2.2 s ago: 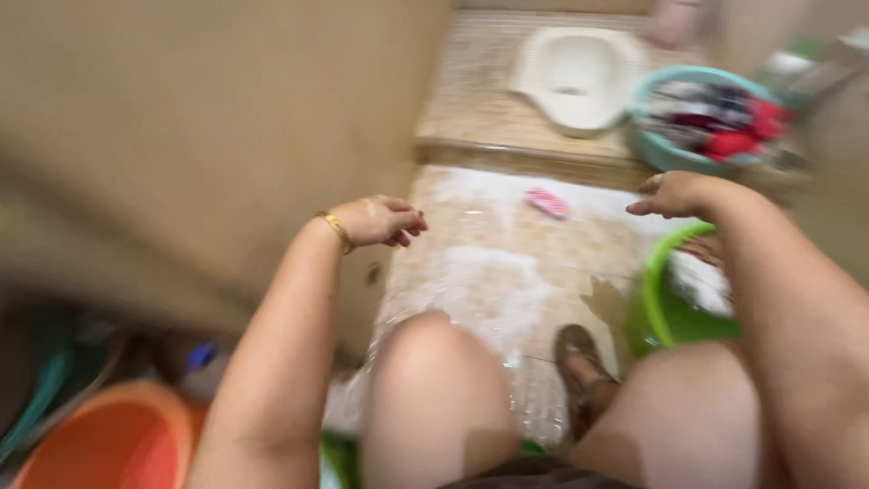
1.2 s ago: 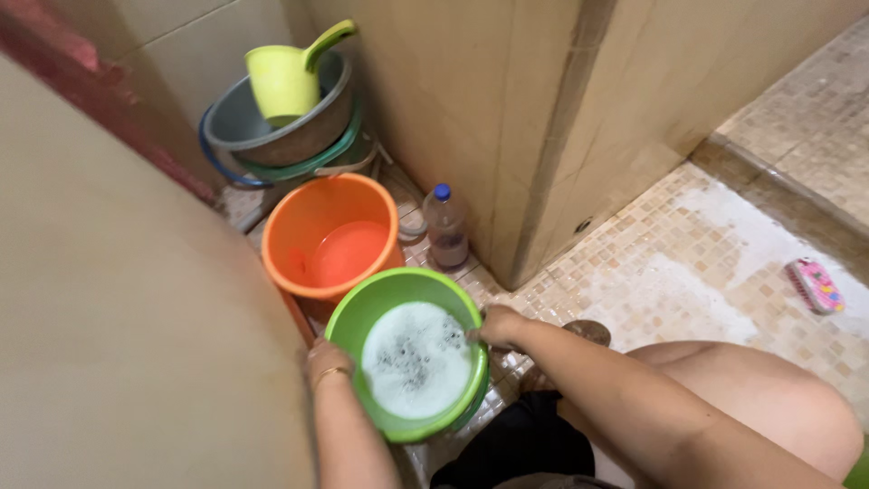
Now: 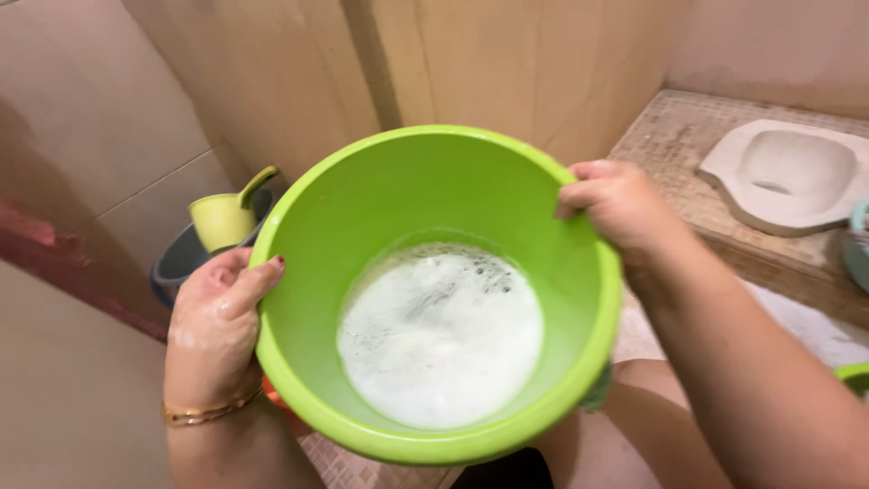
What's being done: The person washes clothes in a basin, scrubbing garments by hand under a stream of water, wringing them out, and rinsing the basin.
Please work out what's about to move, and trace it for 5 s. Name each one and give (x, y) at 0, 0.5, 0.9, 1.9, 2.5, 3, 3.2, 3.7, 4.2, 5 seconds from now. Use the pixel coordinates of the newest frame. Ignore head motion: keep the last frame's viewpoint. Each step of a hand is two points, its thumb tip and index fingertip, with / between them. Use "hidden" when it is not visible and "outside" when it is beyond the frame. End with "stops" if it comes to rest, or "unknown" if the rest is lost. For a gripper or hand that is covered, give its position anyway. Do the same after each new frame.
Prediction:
green plastic bucket: (437, 295) (727, 202) (756, 233) (620, 327) (620, 323) (620, 292) (623, 280) (618, 267) (642, 276) (648, 293)
left hand: (272, 262)/(281, 257) (568, 95)/(566, 101) (681, 137)/(672, 137) (654, 275)/(638, 267) (680, 274)/(660, 271) (733, 278)/(715, 268) (748, 278)/(729, 267) (768, 285)/(748, 271) (681, 234)/(661, 217) (607, 261)/(593, 252)
right hand: (563, 206)/(550, 192) outside outside/(859, 249) (670, 380)/(665, 378) (666, 385)/(659, 382) (665, 339)/(651, 332) (672, 325)/(660, 316) (669, 314)/(657, 305) (690, 324)/(686, 320) (735, 329)/(742, 332)

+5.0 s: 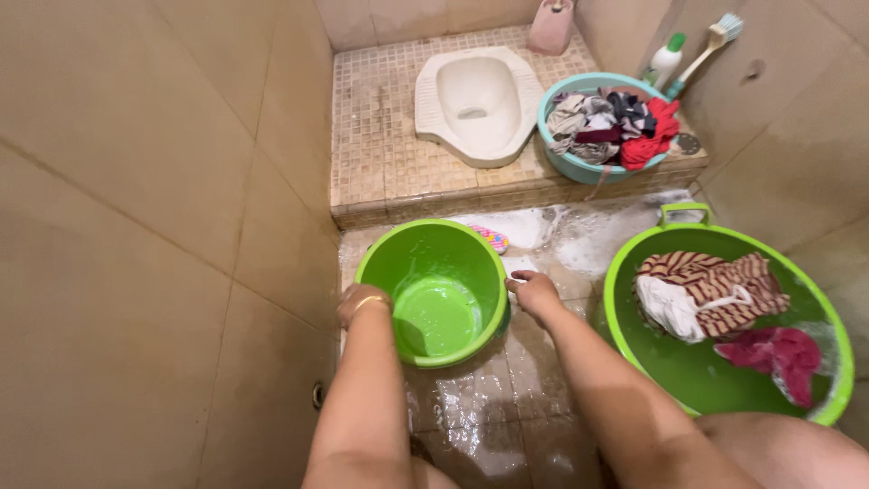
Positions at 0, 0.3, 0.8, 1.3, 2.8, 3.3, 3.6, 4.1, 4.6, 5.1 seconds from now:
green plastic bucket: (432, 293) (406, 285) stops
white garment: (669, 307) (669, 307) (669, 307) (669, 307) hidden (670, 272) (673, 260) stops
red and cream striped garment: (720, 288) (720, 288) (720, 288) (720, 288) (661, 278) (742, 289) (708, 288) (700, 312) (727, 317) (777, 320)
left hand: (378, 303)/(361, 299) (461, 272)/(451, 259) (627, 323)/(619, 302) (837, 280)/(824, 269) (651, 310)/(649, 288) (660, 289)/(663, 266) (658, 322)/(642, 315) (650, 302)/(673, 322) (650, 297)/(632, 288) (624, 290)/(622, 277)
right hand: (507, 283)/(512, 276) (569, 241)/(567, 240) outside unknown

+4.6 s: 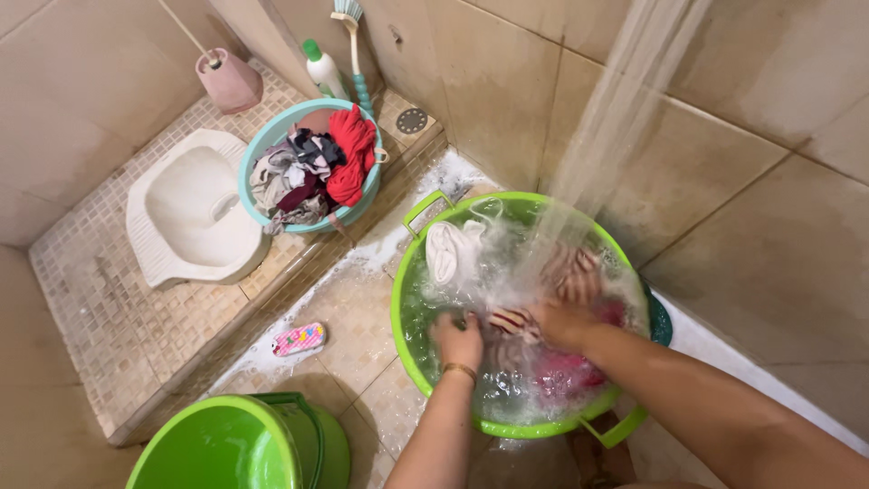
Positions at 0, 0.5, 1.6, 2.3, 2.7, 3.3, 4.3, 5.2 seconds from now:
white garment: (452, 251) (467, 276) (479, 339) (489, 330) (463, 306) (467, 372) (477, 342) (469, 343)
red and cream striped garment: (536, 306) (495, 344) stops
left hand: (475, 312)/(460, 307) (459, 309)/(452, 293) (477, 347)/(484, 332) (452, 339)/(444, 326) (424, 318)/(406, 299) (449, 327)/(486, 333) (461, 334)/(476, 325) (458, 334)/(473, 327)
right hand: (545, 331)/(516, 302) (514, 310)/(509, 276) (479, 363)/(476, 341) (507, 303)/(503, 300) (497, 305)/(489, 270) (471, 398)/(462, 378) (478, 360)/(473, 336) (486, 344)/(483, 334)

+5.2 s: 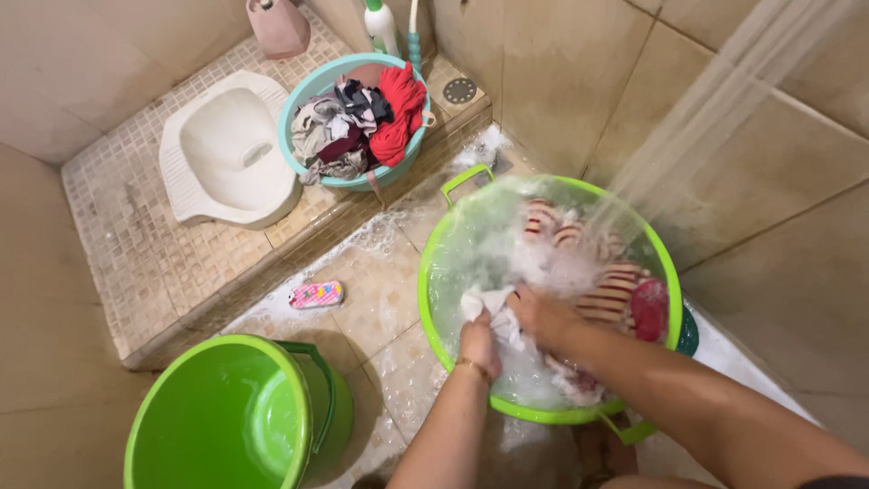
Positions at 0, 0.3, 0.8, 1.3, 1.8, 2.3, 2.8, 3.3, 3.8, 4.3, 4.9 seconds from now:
white garment: (494, 314) (506, 326) (495, 295) (487, 313) (494, 306) (497, 320) (491, 308) (501, 304) (507, 312) (521, 284) (509, 318)
left hand: (483, 304)/(499, 300) (466, 294)/(464, 291) (480, 303)/(461, 286) (470, 281)/(509, 296) (489, 302)/(488, 289) (484, 286)/(513, 282) (491, 313)/(493, 309) (474, 300)/(509, 296) (499, 316)/(495, 309) (459, 262)/(462, 260) (489, 291)/(496, 305)
right hand: (512, 318)/(510, 307) (530, 313)/(525, 306) (523, 311)/(518, 283) (483, 369)/(488, 353) (522, 308)/(520, 305) (473, 359)/(475, 342) (510, 303)/(512, 299) (482, 342)/(481, 338) (544, 317)/(539, 311) (569, 280)/(544, 261) (525, 301)/(525, 294)

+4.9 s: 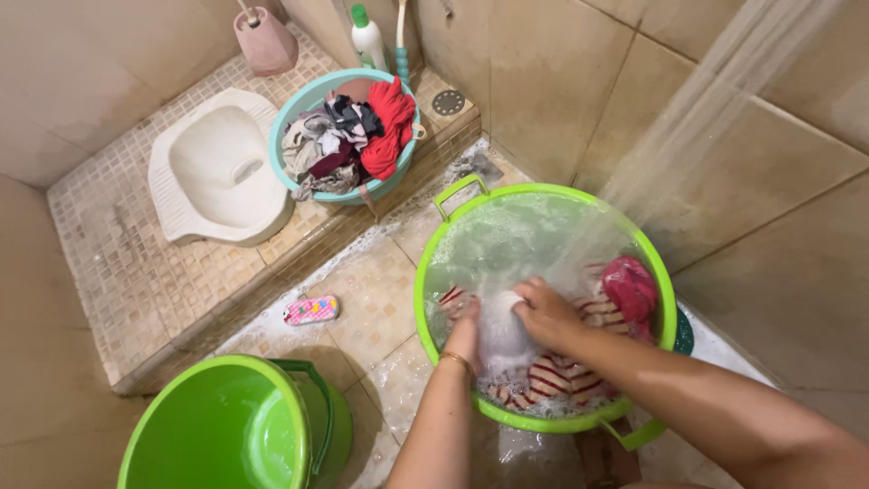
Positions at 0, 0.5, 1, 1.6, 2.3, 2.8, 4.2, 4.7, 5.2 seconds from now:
white garment: (502, 327) (504, 329) (514, 300) (518, 309) (520, 270) (518, 303) (497, 312) (520, 301) (500, 267)
left hand: (482, 301)/(490, 315) (480, 298)/(498, 299) (494, 298)/(496, 299) (493, 301)/(508, 299) (514, 304)/(503, 255) (490, 344)/(489, 336) (482, 288)/(510, 293) (501, 324)/(480, 300) (436, 262)/(441, 249)
right hand: (518, 310)/(518, 303) (512, 325)/(507, 310) (518, 300)/(516, 295) (537, 294)/(535, 285) (517, 279)/(517, 256) (550, 336)/(547, 318) (481, 351)/(487, 335) (541, 333)/(545, 322) (554, 279)/(537, 253)

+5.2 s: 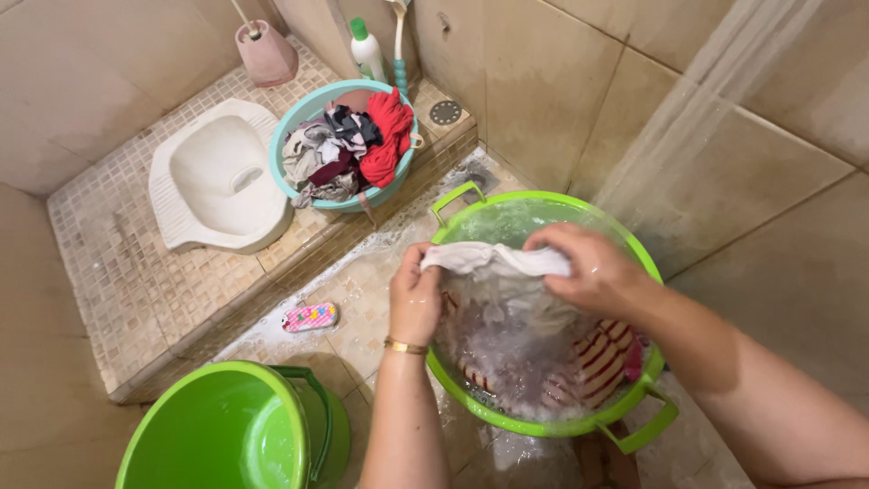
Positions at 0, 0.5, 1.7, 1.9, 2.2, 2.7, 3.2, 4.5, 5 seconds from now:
white garment: (497, 272) (512, 313) (508, 309) (515, 296) (503, 287) (489, 314) (269, 297) (110, 479) (265, 365)
left hand: (435, 268)/(440, 255) (484, 323)/(481, 322) (514, 339)/(503, 328) (508, 311)/(497, 293) (479, 287)/(474, 271) (491, 333)/(469, 307) (262, 361)/(318, 310) (64, 460)/(94, 470) (199, 462)/(206, 433)
right hand: (550, 283)/(532, 258) (534, 325)/(532, 319) (517, 315)/(513, 311) (508, 291)/(499, 286) (519, 296)/(501, 241) (506, 311)/(500, 311) (275, 293)/(247, 288) outside/(128, 481) (275, 391)/(273, 371)

